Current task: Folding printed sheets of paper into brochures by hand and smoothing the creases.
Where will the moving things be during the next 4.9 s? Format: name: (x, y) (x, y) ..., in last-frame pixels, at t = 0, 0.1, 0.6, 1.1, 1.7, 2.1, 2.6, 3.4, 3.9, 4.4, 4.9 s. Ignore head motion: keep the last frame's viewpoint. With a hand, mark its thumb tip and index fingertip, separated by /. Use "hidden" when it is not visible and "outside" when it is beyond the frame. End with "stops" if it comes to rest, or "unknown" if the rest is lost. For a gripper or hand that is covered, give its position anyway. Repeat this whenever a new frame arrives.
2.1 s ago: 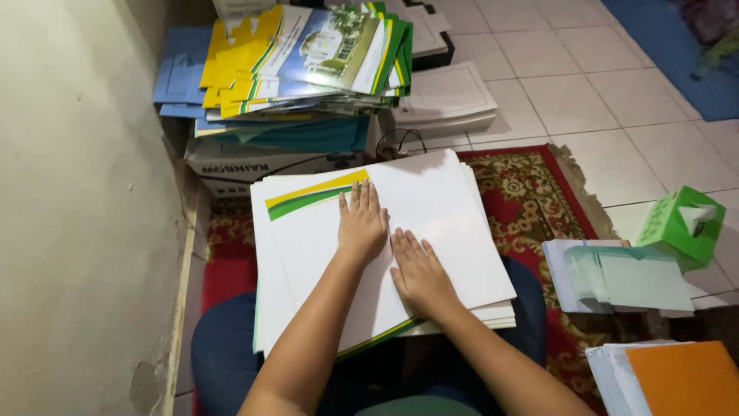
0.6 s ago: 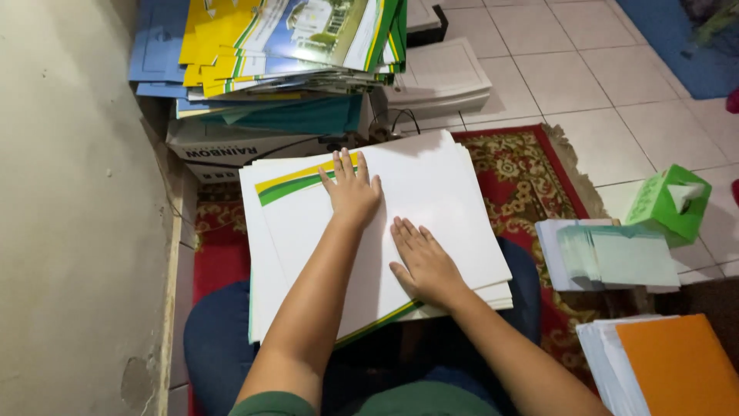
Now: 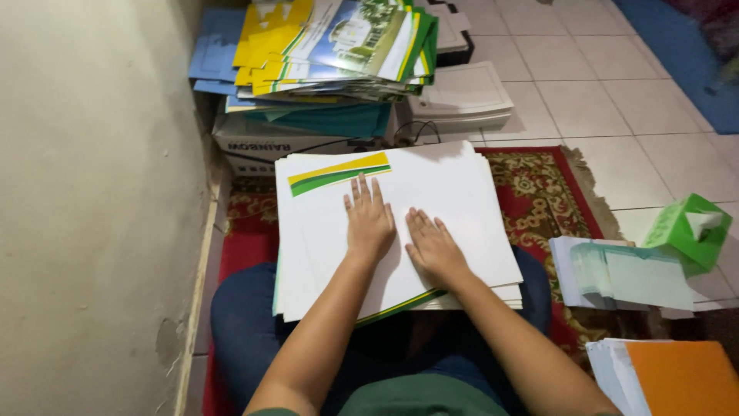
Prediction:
white brochure sheet with yellow and green stripes: (360, 243) (362, 245) (362, 241) (354, 241) (358, 242) (354, 241) (375, 223) (340, 65) stops
white brochure sheet with yellow and green stripes: (430, 202) (430, 202) (430, 202) (430, 202) (430, 202) (430, 202) (430, 202) (430, 202) (430, 202) (430, 202) (382, 228)
left hand: (388, 209)/(374, 181) (389, 208)/(375, 182) (383, 205)/(368, 181) (394, 208)/(382, 178) (396, 158)/(377, 140) (404, 232)/(390, 205) (378, 226)/(354, 197) (373, 220)/(347, 196) (387, 232)/(385, 201) (415, 233)/(424, 209) (392, 253)/(398, 233)
right hand: (406, 243)/(407, 215) (401, 230)/(402, 204) (373, 170)/(376, 146) (410, 252)/(416, 223) (418, 256)/(422, 223) (412, 252)/(422, 227) (434, 223)/(431, 205) (360, 120)/(354, 102) (381, 256)/(372, 205) (412, 239)/(405, 208) (420, 152)/(422, 139)

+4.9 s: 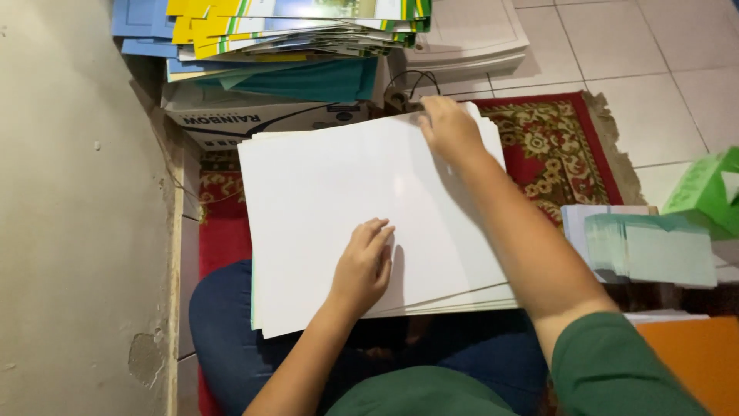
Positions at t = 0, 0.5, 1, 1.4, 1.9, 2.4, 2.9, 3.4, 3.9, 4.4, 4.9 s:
white brochure sheet with yellow and green stripes: (375, 217) (379, 219) (399, 233) (407, 233) (405, 221) (350, 239) (341, 218) (338, 220) (340, 221) (336, 218) (343, 228)
left hand: (387, 250)/(394, 228) (401, 258)/(402, 236) (422, 326)/(425, 265) (427, 309)/(423, 255) (395, 275)/(417, 238) (277, 250)/(240, 228) (395, 174)/(396, 149) (383, 175)/(380, 145) (381, 163)/(369, 136) (377, 159)/(363, 135) (373, 161)/(354, 138)
right hand: (421, 118)/(422, 100) (425, 139)/(435, 116) (545, 239)/(541, 228) (553, 237)/(539, 242) (490, 242)/(472, 228) (406, 256)/(413, 220) (399, 250)/(408, 211) (402, 255)/(406, 216) (377, 165)/(367, 131) (403, 240)/(405, 203) (368, 157)/(369, 123)

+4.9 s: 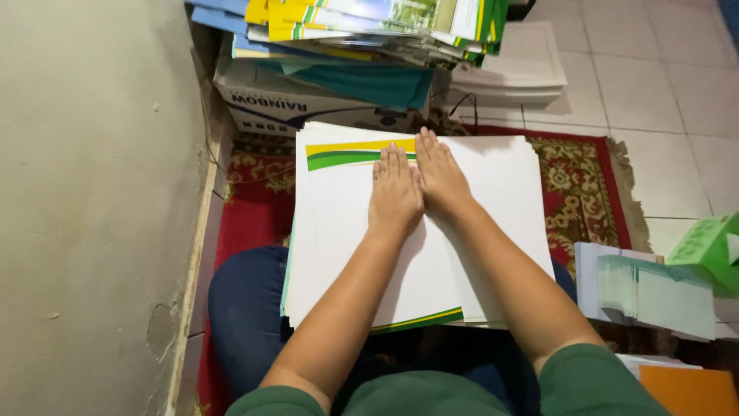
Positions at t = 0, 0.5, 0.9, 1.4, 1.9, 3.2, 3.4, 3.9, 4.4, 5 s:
white brochure sheet with yellow and green stripes: (375, 235) (371, 229) (376, 230) (375, 226) (372, 226) (372, 231) (370, 221) (368, 220) (372, 220) (365, 219)
left hand: (418, 174)/(402, 150) (403, 185)/(404, 150) (413, 173)/(404, 147) (409, 176)/(405, 145) (407, 171)/(400, 145) (431, 153)/(414, 125) (435, 183)/(423, 155) (420, 168)/(411, 143) (431, 186)/(422, 152) (429, 120)/(409, 96)
right hand: (411, 170)/(417, 137) (432, 262)/(438, 225) (410, 166)/(415, 133) (429, 241)/(439, 206) (407, 167)/(409, 137) (434, 265)/(442, 229) (435, 255)/(444, 221) (408, 153)/(407, 122) (430, 232)/(436, 200) (429, 242)/(437, 204)

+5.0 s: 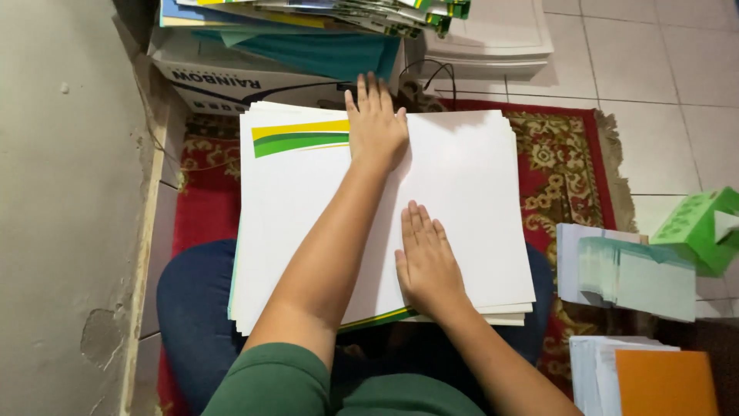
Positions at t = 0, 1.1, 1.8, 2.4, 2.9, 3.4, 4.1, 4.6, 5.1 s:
white brochure sheet with yellow and green stripes: (329, 225) (334, 225) (335, 234) (342, 234) (327, 233) (339, 239) (378, 183) outside outside
left hand: (402, 109)/(379, 81) (394, 190)/(377, 155) (405, 166)/(388, 132) (407, 191)/(398, 154) (432, 237)/(439, 201) (411, 207)/(422, 177) (361, 206)/(373, 189) (358, 217)/(361, 206) (344, 205)/(349, 182)
right hand: (399, 252)/(408, 209) (382, 155)/(383, 122) (403, 257)/(414, 217) (406, 256)/(415, 216) (365, 167)/(372, 130) (403, 285)/(405, 256) (478, 213)/(472, 214) outside (439, 82)/(384, 62)

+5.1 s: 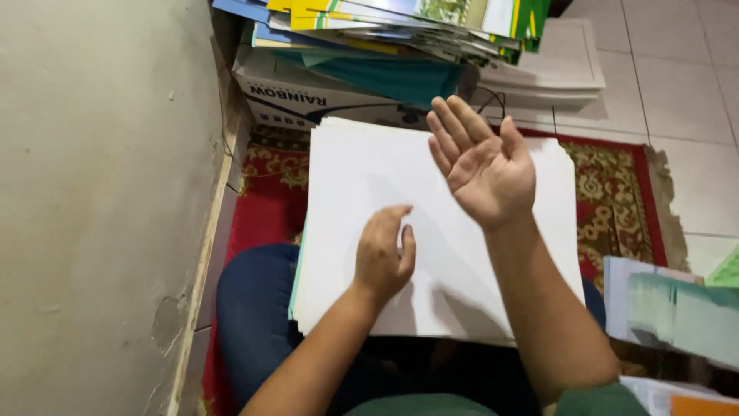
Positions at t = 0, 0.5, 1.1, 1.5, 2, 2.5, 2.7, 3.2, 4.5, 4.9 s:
white brochure sheet with yellow and green stripes: (436, 237) (436, 237) (436, 237) (436, 237) (436, 237) (442, 242) (434, 242) (448, 251) (385, 244) (384, 247)
left hand: (406, 228)/(413, 207) (440, 266)/(443, 257) (440, 263)/(448, 241) (438, 264)/(443, 240) (441, 268)/(443, 242) (440, 267)/(441, 241) (441, 267)/(441, 241) (430, 257)/(437, 227) (452, 210)/(452, 180) (445, 206)/(443, 166)
right hand: (511, 118)/(456, 96) (480, 240)/(479, 220) (464, 256)/(467, 234) (463, 255)/(466, 232) (555, 284)/(579, 269) (585, 299)/(586, 279) (570, 295)/(571, 278) (588, 306)/(583, 290) (449, 278)/(460, 243) (431, 223)/(436, 181)

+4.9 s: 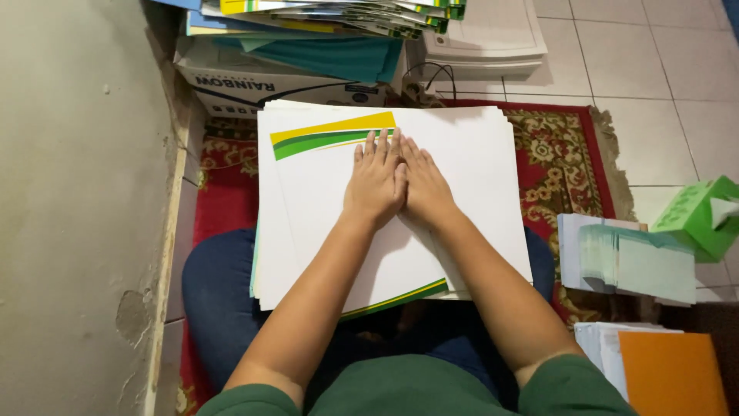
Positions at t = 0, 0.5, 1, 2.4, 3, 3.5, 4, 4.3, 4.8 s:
left hand: (403, 169)/(396, 131) (409, 163)/(383, 133) (409, 158)/(385, 131) (390, 147)/(378, 122) (395, 153)/(382, 129) (391, 156)/(380, 126) (388, 169)/(382, 134) (388, 166)/(381, 130) (392, 156)/(376, 132)
right hand: (394, 189)/(394, 148) (404, 202)/(399, 162) (406, 187)/(401, 148) (386, 167)/(387, 132) (411, 233)/(414, 196) (381, 138)/(378, 105) (408, 227)/(409, 190) (391, 178)/(386, 142) (390, 183)/(389, 150)

